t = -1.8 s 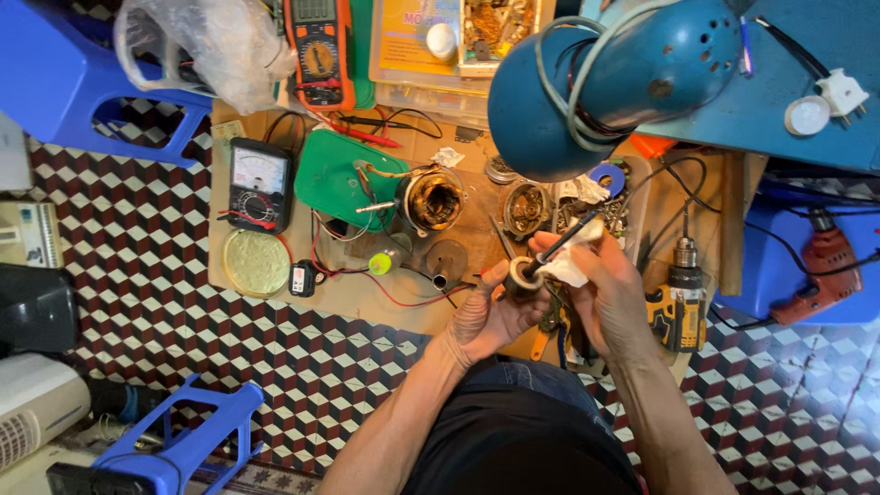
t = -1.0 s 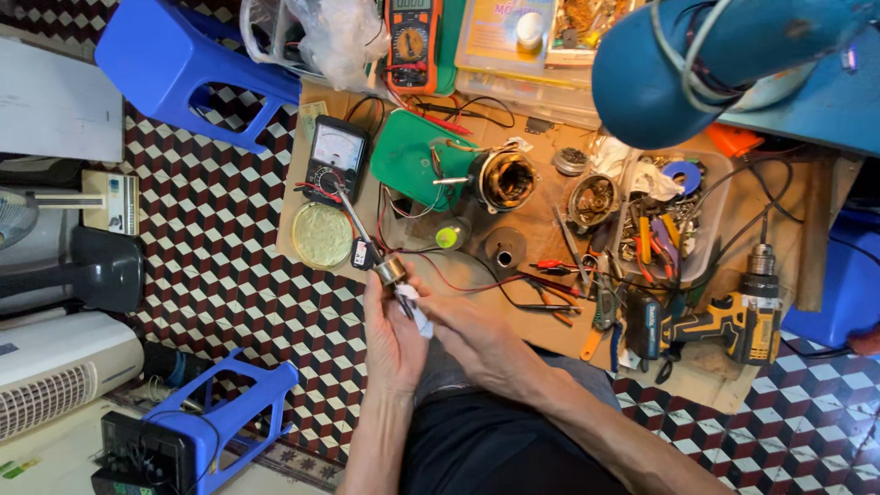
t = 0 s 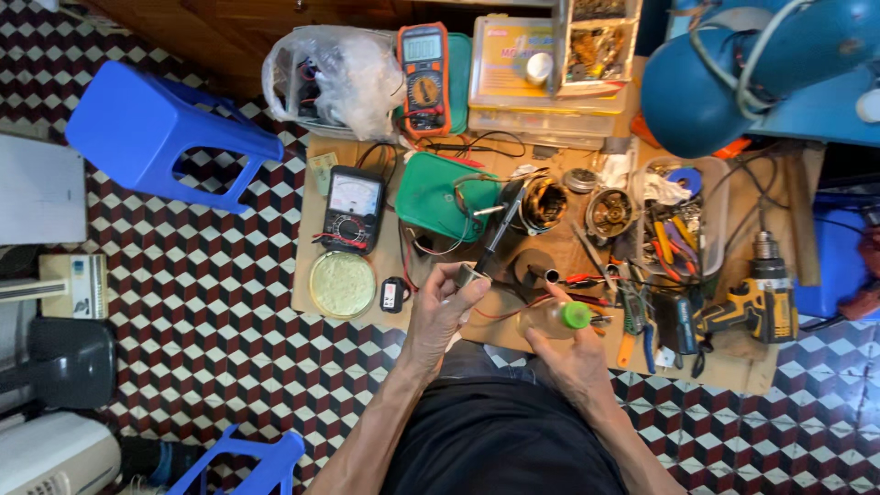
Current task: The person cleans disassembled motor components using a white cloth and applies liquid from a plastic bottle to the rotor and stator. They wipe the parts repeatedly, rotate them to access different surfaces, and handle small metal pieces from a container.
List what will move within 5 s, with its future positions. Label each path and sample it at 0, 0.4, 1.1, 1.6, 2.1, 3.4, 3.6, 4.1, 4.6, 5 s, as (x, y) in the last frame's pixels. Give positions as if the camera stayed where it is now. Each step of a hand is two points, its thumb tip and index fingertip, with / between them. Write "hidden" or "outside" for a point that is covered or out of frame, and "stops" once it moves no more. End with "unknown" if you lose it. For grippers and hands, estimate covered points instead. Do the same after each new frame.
metal rotor with shaft: (473, 279) (590, 251) (607, 230) (607, 230) (609, 231) (606, 233) (605, 238) (523, 265) (504, 265) (498, 264)
small white cloth: (451, 340) hidden hidden hidden hidden hidden hidden (530, 326) (517, 323) (511, 321)
clear plastic bottle with green cap: (553, 319) (686, 259) (712, 245) (707, 244) (705, 245) (705, 236) (709, 235) (665, 250) (629, 201) (608, 191)
left hand: (482, 284)/(474, 269) (610, 259)/(583, 244) (624, 236)/(599, 222) (625, 236)/(599, 222) (626, 235)/(600, 221) (621, 237)/(599, 229) (623, 240)/(609, 237) (527, 264)/(520, 263) (501, 264)/(504, 266) (495, 262)/(498, 262)
right hand: (531, 336)/(548, 293) (664, 294)/(686, 247) (717, 279)/(723, 229) (703, 273)/(710, 230) (704, 271)/(709, 230) (710, 267)/(714, 222) (697, 271)/(720, 222) (669, 291)/(655, 253) (621, 220)/(625, 188) (597, 200)/(597, 186)

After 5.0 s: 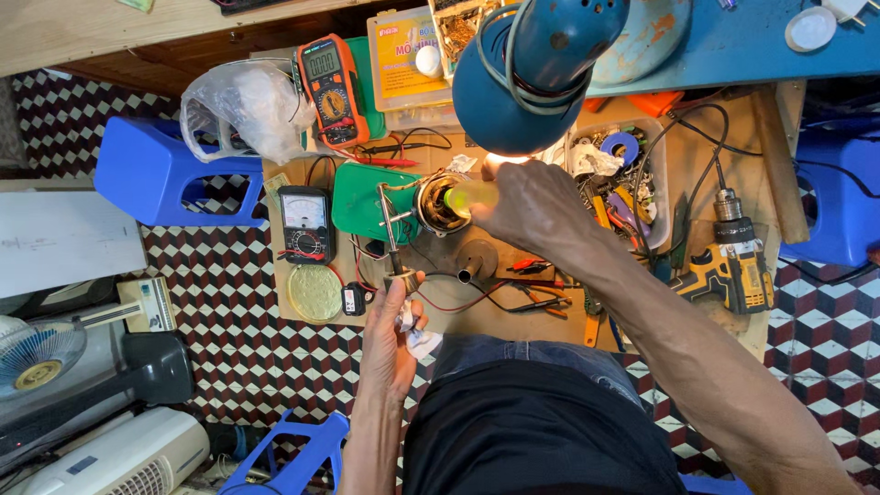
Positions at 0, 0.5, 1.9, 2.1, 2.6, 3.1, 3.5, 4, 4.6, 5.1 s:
metal rotor with shaft: (401, 282) (400, 279) (398, 278) (398, 279) (399, 279) (398, 280) (398, 282) (399, 281) (402, 291) (398, 337)
small white cloth: (418, 336) (417, 334) (414, 335) (413, 335) (415, 335) (415, 335) (414, 337) (414, 341) (418, 353) (426, 396)
clear plastic bottle with green cap: (477, 199) (464, 204) (460, 200) (460, 200) (460, 199) (458, 201) (456, 201) (481, 211) (577, 248) (501, 224)
left hand: (393, 283)/(405, 278) (391, 282)/(407, 276) (391, 280)/(402, 275) (389, 280)/(401, 275) (390, 281)/(401, 274) (390, 281)/(400, 276) (389, 281)/(400, 275) (389, 281)/(403, 279) (396, 295)/(404, 287) (372, 346)/(405, 328)
right hand: (479, 206)/(492, 185) (467, 212)/(479, 188) (463, 202)/(480, 184) (463, 204)/(478, 186) (460, 203)/(477, 183) (460, 202)/(476, 184) (460, 205)/(478, 190) (495, 224)/(516, 198) (555, 277)/(559, 242) (488, 237)/(501, 202)

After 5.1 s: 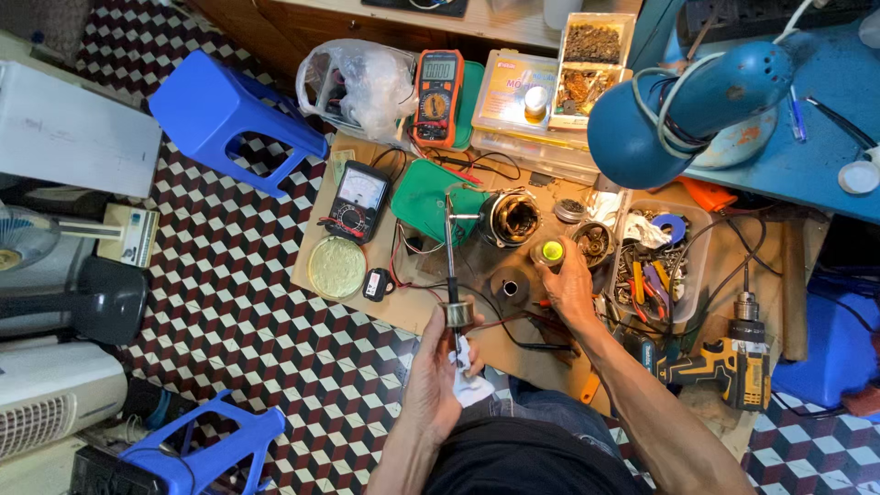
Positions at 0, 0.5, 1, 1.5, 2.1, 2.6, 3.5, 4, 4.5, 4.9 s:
metal rotor with shaft: (458, 315) (492, 266) (510, 253) (607, 261) (582, 219) (571, 214) (562, 210) (557, 213) (569, 219) (559, 213)
small white cloth: (469, 377) (486, 329) (482, 329) (542, 341) (459, 266) stops
left hand: (434, 314)/(464, 310) (473, 266)/(496, 273) (485, 254)/(518, 267) (573, 259)/(601, 302) (470, 216)/(473, 227) (477, 217)/(473, 229) (477, 217)/(474, 230) (466, 220)/(473, 234) (467, 222)/(470, 240) (473, 222)/(482, 242)
right hand: (534, 264)/(555, 238) (519, 331)/(531, 309) (538, 305)/(551, 294) (636, 278)/(639, 271) (593, 226)/(596, 222) (581, 223)/(587, 218) (566, 219)/(573, 213) (565, 216)/(570, 219) (569, 222)/(575, 225) (559, 219)/(563, 223)

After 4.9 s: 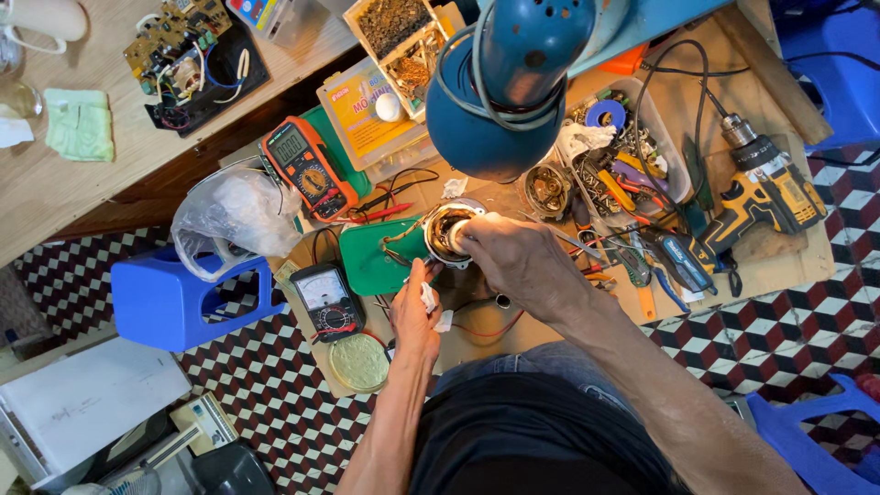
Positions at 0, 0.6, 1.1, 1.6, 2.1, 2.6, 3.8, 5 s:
metal rotor with shaft: (462, 237) (452, 231) (450, 230) (443, 240) (424, 255) (404, 252) (433, 250) (442, 222)
small white cloth: (435, 305) (432, 312) (430, 309) (431, 316) (443, 316) (433, 308) hidden (400, 264)
motor stator housing with copper windings: (452, 234) (452, 234) (452, 234) (452, 234) (471, 232) (423, 232) (445, 237) (447, 225)
left hand: (413, 263)/(437, 269) (414, 267)/(433, 279) (413, 265)/(429, 274) (411, 270)/(422, 289) (422, 273)/(438, 291) (404, 273)/(438, 272) (433, 261)/(420, 215) (460, 252)/(452, 230)
right hand: (465, 244)/(473, 242) (453, 237)/(468, 233) (457, 242)/(463, 233) (446, 245)/(474, 252) (433, 278)/(458, 265) (418, 257)/(410, 245) (458, 267)/(456, 251) (537, 276)/(535, 247)

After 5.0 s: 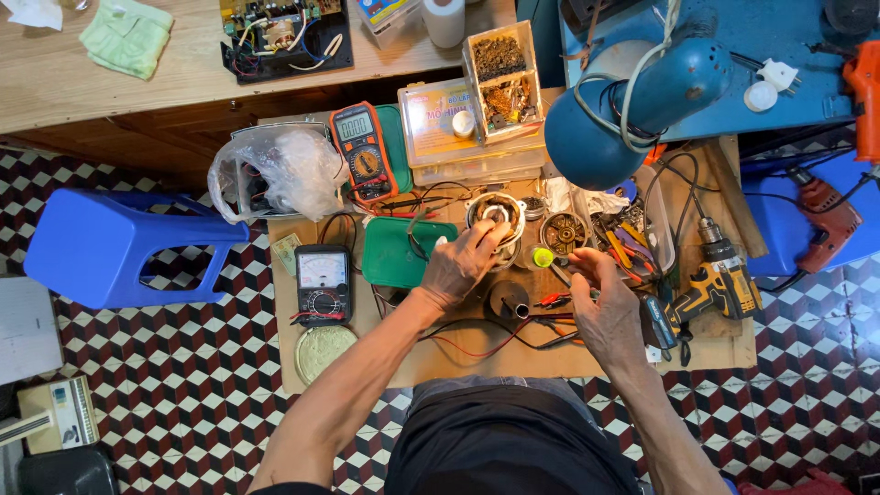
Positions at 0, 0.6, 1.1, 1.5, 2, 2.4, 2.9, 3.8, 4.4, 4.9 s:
metal rotor with shaft: (495, 217) (499, 241) stops
small white cloth: (441, 245) (441, 270) (459, 312) (478, 312) (472, 344) (518, 358) (459, 310) (474, 271) hidden hidden
motor stator housing with copper windings: (494, 223) (494, 241) stops
left hand: (498, 249)/(507, 224) (483, 279)/(506, 252) (444, 269)/(466, 269) (457, 300)/(476, 284) (460, 338)/(463, 306) (506, 352)/(500, 322) (454, 307)/(451, 307) (458, 275)/(460, 263) (386, 245)/(383, 246) unknown
right hand: (578, 275)/(579, 252) (531, 253)/(531, 228) (545, 288)/(552, 266) (472, 313)/(477, 302) (474, 342)/(461, 316) (518, 347)/(502, 334) (600, 330)/(584, 298) (743, 133)/(735, 110) outside outside

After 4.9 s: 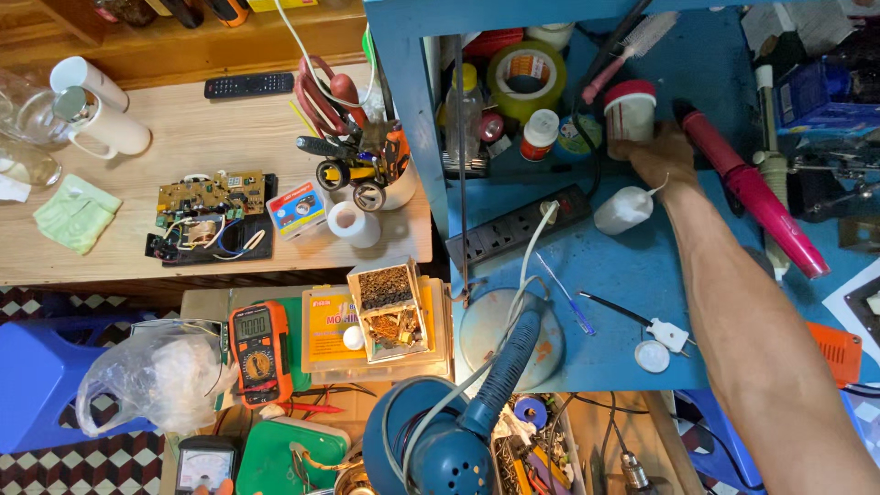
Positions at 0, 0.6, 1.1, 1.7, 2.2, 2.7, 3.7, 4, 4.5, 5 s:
white jar with pink lid: (630, 118) (727, 434) outside outside outside outside outside outside outside outside
right hand: (615, 151)/(651, 133) outside/(769, 399) outside outside outside outside outside outside outside outside

